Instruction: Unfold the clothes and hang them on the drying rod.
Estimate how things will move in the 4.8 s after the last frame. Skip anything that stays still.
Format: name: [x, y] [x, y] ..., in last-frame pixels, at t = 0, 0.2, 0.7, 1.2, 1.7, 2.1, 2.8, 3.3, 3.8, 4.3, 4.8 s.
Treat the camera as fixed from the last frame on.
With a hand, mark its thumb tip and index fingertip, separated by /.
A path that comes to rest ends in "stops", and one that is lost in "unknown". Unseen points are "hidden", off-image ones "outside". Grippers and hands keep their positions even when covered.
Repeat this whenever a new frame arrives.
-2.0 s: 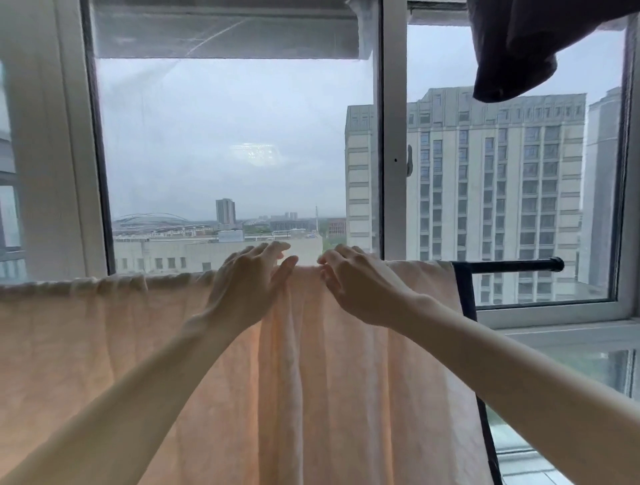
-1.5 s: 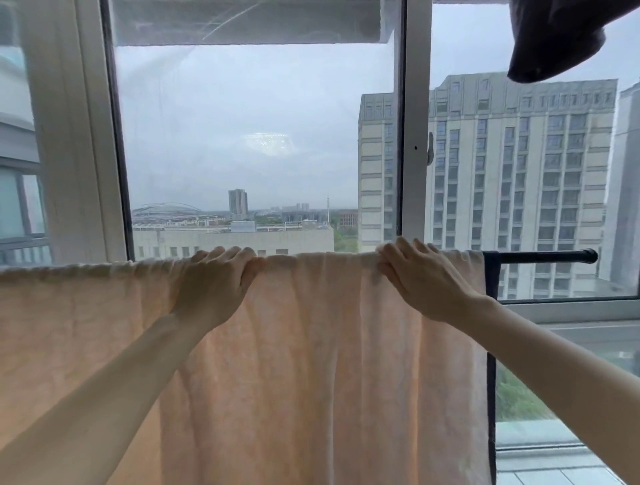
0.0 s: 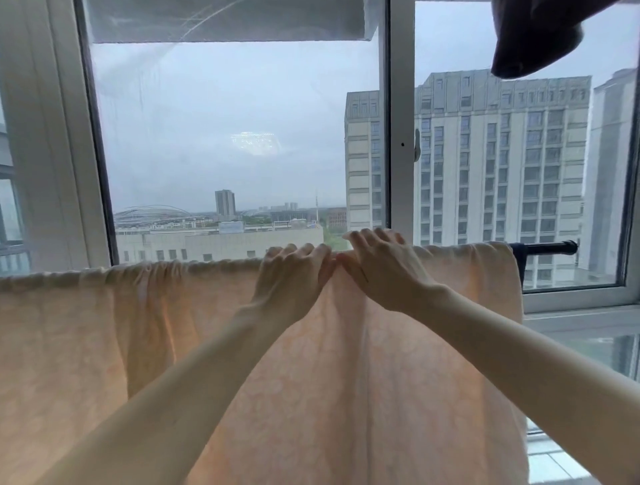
peach sheet with navy trim: [285, 375] [277, 375] [275, 378] [300, 368] [390, 368] [403, 350] [434, 340] [558, 351] [579, 375] [617, 460] [518, 410]
left hand: [336, 256]/[326, 254] [306, 261]/[290, 266] [315, 256]/[304, 249] [314, 261]/[293, 271] [409, 253]/[398, 251] [442, 250]/[421, 259] [469, 249]/[447, 237] [587, 263]/[536, 237] [565, 277]/[550, 240] [549, 288]/[545, 241] [535, 372]/[517, 315]
right hand: [338, 254]/[349, 240] [370, 262]/[386, 253] [346, 254]/[358, 242] [410, 253]/[423, 258] [477, 245]/[484, 252] [510, 244]/[510, 255] [518, 246]/[518, 257] [548, 232]/[525, 234] [566, 244]/[553, 244] [550, 255]/[544, 253] [551, 364]/[556, 368]

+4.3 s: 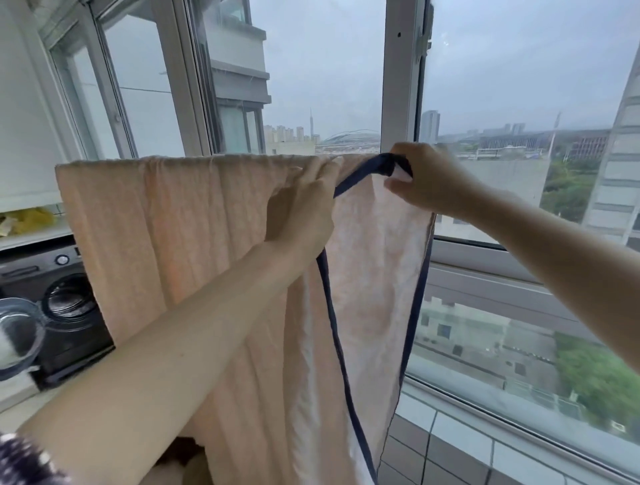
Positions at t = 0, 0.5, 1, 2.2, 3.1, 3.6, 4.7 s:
peach sheet with navy trim: [250, 335] [240, 286] [226, 281] [228, 249] [219, 240] [226, 235] [239, 235]
left hand: [311, 203]/[338, 154] [298, 279]/[316, 231] [357, 231]/[345, 237] [389, 189]/[390, 183] [262, 163]/[268, 158] [244, 159]/[251, 147] [301, 152]/[307, 155]
right hand: [393, 177]/[389, 173] [421, 315]/[419, 318] [368, 264]/[369, 266] [407, 157]/[374, 164] [279, 162]/[301, 167] [313, 127]/[327, 150] [350, 162]/[352, 159]

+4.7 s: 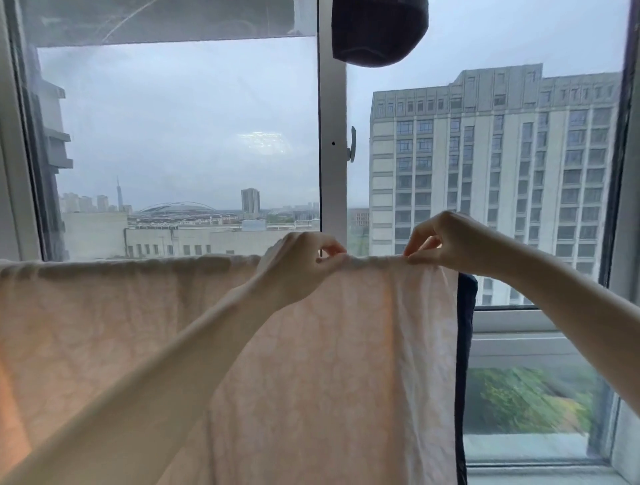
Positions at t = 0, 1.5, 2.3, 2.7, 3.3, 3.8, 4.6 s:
peach sheet with navy trim: [255, 375] [217, 378] [35, 389] outside [2, 397] outside outside
left hand: [348, 254]/[345, 257] [252, 257]/[250, 257] [42, 266]/[50, 263] outside outside outside outside
right hand: [405, 263]/[404, 259] [315, 256]/[313, 256] [110, 270]/[125, 265] [30, 268]/[40, 263] [140, 251]/[142, 251] [86, 256]/[93, 257] outside

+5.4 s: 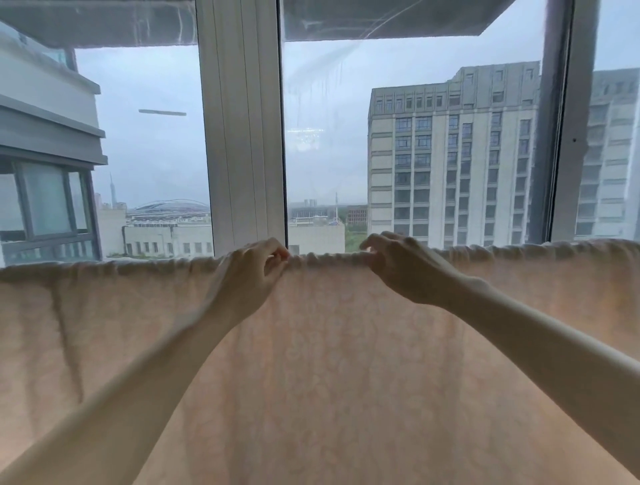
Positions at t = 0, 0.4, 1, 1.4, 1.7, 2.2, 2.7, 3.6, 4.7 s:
peach sheet with navy trim: [320, 370] [301, 376] [183, 368] [145, 367] [155, 367] [138, 367] [66, 369] outside outside
left hand: [289, 261]/[288, 259] [220, 268]/[225, 259] [139, 271]/[143, 263] [123, 279]/[123, 267] [115, 274]/[120, 262] [68, 277]/[78, 260] outside outside outside
right hand: [364, 254]/[365, 252] [357, 249]/[358, 253] [185, 251]/[190, 256] [208, 250]/[247, 268] [250, 238]/[270, 265] [189, 244]/[235, 270] [27, 261]/[56, 262] outside outside

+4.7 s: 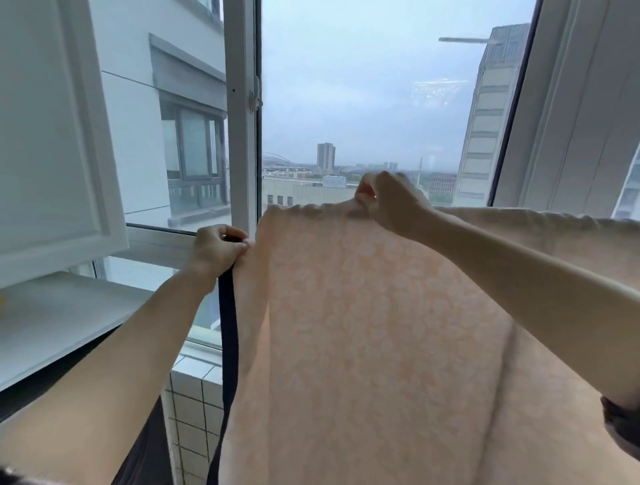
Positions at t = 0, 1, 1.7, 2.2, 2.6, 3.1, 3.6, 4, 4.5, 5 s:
peach sheet with navy trim: [415, 350] [423, 331] [436, 318] [446, 324] [466, 323] [500, 324] [609, 343] outside outside outside
left hand: [250, 244]/[247, 237] [266, 213]/[266, 212] [271, 184]/[273, 185] [277, 192]/[280, 192] [280, 194]/[285, 197] [388, 207]/[391, 206] [514, 205]/[513, 210] [505, 206]/[504, 213] outside/[619, 221] outside
right hand: [361, 193]/[360, 199] [358, 202]/[362, 205] [431, 184]/[434, 183] [484, 208]/[490, 211] [504, 198]/[507, 198] [565, 215]/[564, 215] outside outside outside outside

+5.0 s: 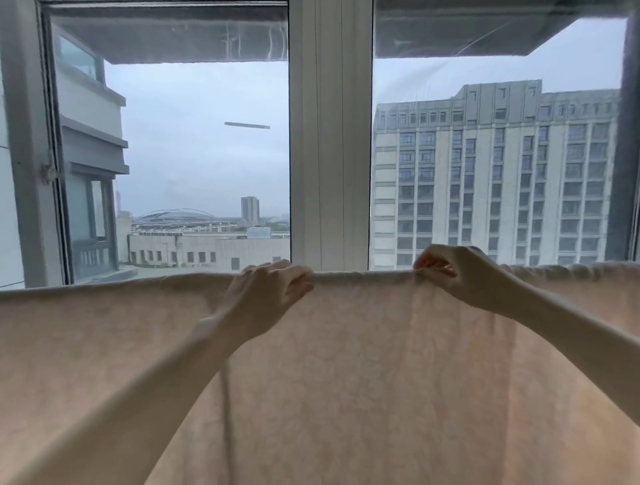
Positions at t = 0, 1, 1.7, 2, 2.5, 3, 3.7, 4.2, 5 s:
peach sheet with navy trim: [330, 380] [467, 367] [482, 368] [484, 366] [486, 370] [523, 365] [626, 370] outside outside
left hand: [312, 280]/[312, 272] [387, 260]/[385, 262] [447, 265]/[435, 272] [439, 257]/[439, 264] [467, 263]/[459, 267] [500, 260]/[500, 265] [557, 262]/[565, 263] [571, 259]/[576, 260] [580, 273]/[580, 268]
right hand: [418, 276]/[415, 271] [518, 268]/[513, 263] [535, 262]/[531, 261] [542, 251]/[537, 250] [541, 258]/[541, 261] [581, 266]/[577, 265] [610, 257]/[602, 261] [638, 257]/[635, 262] outside

